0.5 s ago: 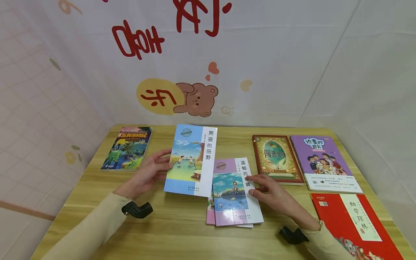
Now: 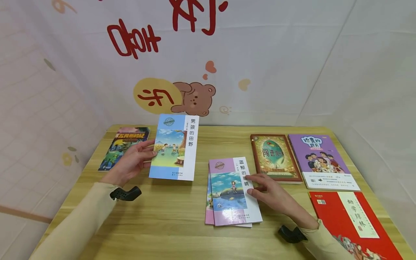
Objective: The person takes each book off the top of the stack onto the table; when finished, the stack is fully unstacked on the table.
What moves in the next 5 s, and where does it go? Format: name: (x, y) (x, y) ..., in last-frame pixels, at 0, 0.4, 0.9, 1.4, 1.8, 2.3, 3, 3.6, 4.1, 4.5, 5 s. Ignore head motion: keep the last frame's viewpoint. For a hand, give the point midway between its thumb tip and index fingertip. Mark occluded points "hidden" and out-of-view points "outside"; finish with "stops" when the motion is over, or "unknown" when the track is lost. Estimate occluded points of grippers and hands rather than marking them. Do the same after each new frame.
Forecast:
light blue paperback book: (175, 147) (168, 142) (167, 143) (166, 145) stops
left hand: (154, 146) (147, 141) (149, 143) (149, 144) (147, 143) (147, 142) (175, 149) (193, 164) (202, 184) (205, 190) (206, 191)

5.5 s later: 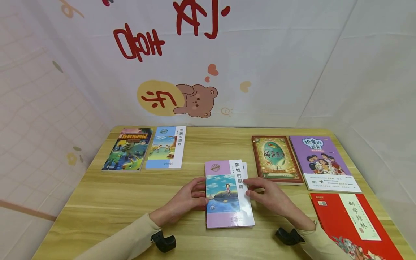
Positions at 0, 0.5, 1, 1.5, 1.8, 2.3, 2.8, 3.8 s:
lilac paperback with whale cover: (226, 194) (223, 193) (219, 194) (215, 196) (209, 196) (200, 194) (193, 195) (166, 200)
left hand: (208, 190) (205, 188) (201, 188) (197, 188) (192, 187) (181, 187) (174, 193) (146, 197)

